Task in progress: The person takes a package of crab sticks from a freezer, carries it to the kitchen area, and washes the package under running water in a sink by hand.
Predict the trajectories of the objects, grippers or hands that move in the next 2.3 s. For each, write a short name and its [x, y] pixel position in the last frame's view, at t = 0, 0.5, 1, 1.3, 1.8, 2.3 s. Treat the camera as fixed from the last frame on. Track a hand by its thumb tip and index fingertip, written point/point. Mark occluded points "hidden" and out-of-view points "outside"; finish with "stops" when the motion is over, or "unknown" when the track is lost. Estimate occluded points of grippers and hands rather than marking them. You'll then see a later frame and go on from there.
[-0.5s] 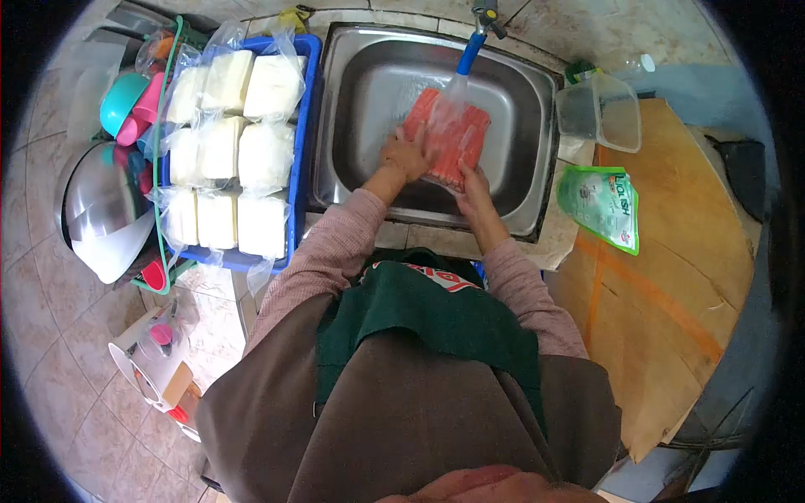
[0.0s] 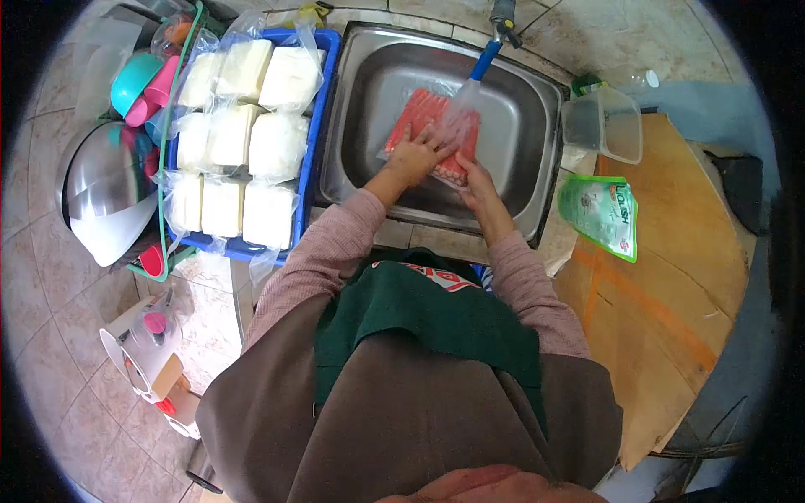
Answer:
package of crab sticks: [434, 135] [417, 135] [420, 136] [427, 131] [440, 135] [437, 130]
left hand: [428, 170]/[455, 145] [422, 168]/[436, 143] [420, 164]/[433, 136] [430, 152]/[435, 136] [440, 141]/[441, 132] [443, 134]/[440, 132]
right hand: [458, 151]/[453, 150] [443, 145]/[448, 124] [447, 127]/[440, 130] [473, 107]/[456, 109] [451, 132]/[453, 115] [530, 83]/[517, 92]

